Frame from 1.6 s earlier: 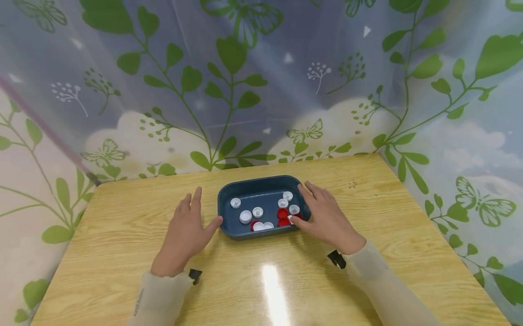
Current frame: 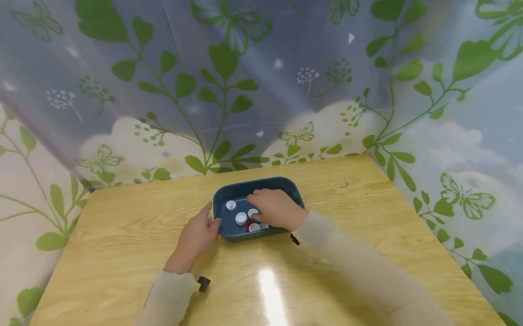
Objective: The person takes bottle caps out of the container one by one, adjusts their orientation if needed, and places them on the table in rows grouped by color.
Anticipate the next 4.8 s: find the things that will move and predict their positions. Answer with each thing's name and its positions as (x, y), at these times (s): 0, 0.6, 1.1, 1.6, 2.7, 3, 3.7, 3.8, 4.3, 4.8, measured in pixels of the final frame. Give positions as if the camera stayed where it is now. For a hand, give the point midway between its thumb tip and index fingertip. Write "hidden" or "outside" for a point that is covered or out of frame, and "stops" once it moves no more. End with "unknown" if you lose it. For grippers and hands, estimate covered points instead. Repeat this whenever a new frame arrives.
white bottle cap with green logo: (241, 218) (241, 218) (242, 222) (245, 253) (232, 283) (234, 279) (231, 273) (231, 273) (230, 276) (232, 278)
left hand: (218, 207) (222, 209) (227, 212) (228, 219) stops
right hand: (251, 209) (242, 216) (243, 218) (236, 247) (233, 279) (234, 277) (233, 270) (233, 269) (233, 272) (233, 275)

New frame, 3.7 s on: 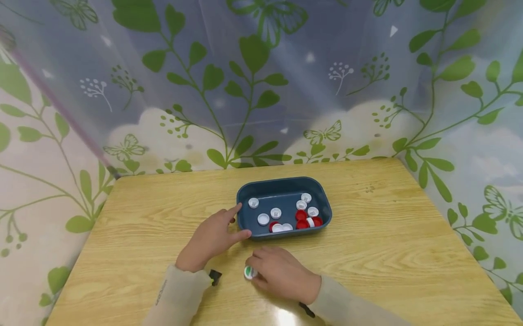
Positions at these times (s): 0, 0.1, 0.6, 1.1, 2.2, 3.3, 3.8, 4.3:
plain white bottle cap: (263, 219) (263, 219) (263, 219) (263, 219) (263, 219) (262, 219) (260, 200) (269, 248)
right hand: (251, 269) (251, 268) (251, 271) (251, 273) (262, 207) (262, 215) (260, 203) (269, 250)

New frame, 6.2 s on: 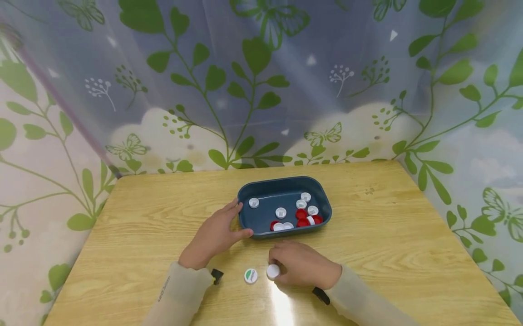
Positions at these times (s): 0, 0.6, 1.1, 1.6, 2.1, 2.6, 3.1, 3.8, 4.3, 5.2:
white bottle cap with gray square code: (281, 213) (281, 213) (281, 213) (281, 213) (281, 213) (277, 215) (274, 205) (289, 261) (302, 269) (299, 267)
right hand: (272, 268) (271, 269) (272, 270) (273, 230) (277, 205) (277, 214) (271, 205) (287, 257) (297, 265) (295, 265)

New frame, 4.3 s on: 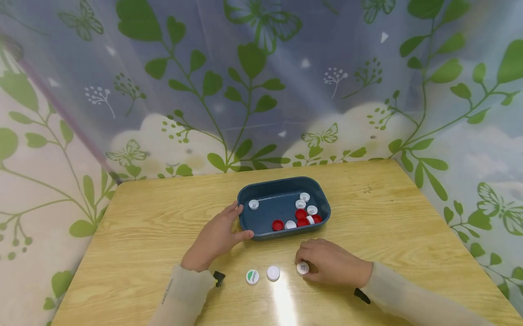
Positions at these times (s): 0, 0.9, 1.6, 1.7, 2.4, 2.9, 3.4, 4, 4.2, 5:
white bottle cap with teal lettering: hidden hidden hidden hidden (286, 224) (285, 217) (300, 226) (321, 252) (321, 261) (317, 257)
right hand: (297, 265) (295, 265) (293, 230) (291, 223) (282, 220) (282, 217) (294, 225) (313, 251) (314, 258) (311, 254)

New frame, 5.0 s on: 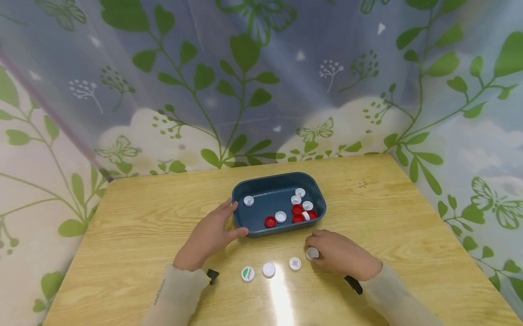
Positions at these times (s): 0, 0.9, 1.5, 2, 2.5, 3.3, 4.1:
right hand: (307, 250) (308, 253) (309, 251) (306, 251) (310, 248) (309, 248) (271, 206)

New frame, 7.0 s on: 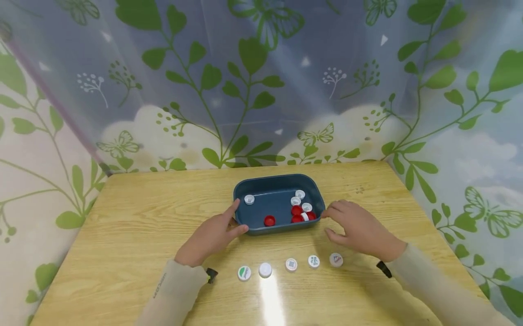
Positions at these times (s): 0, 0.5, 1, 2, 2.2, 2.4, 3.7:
small white bottle cap: (296, 201) (296, 201) (296, 201) (271, 194) (250, 270) (250, 307) (246, 310)
right hand: (320, 222) (286, 190) (286, 198) (267, 199) (254, 259) (249, 302) (244, 307)

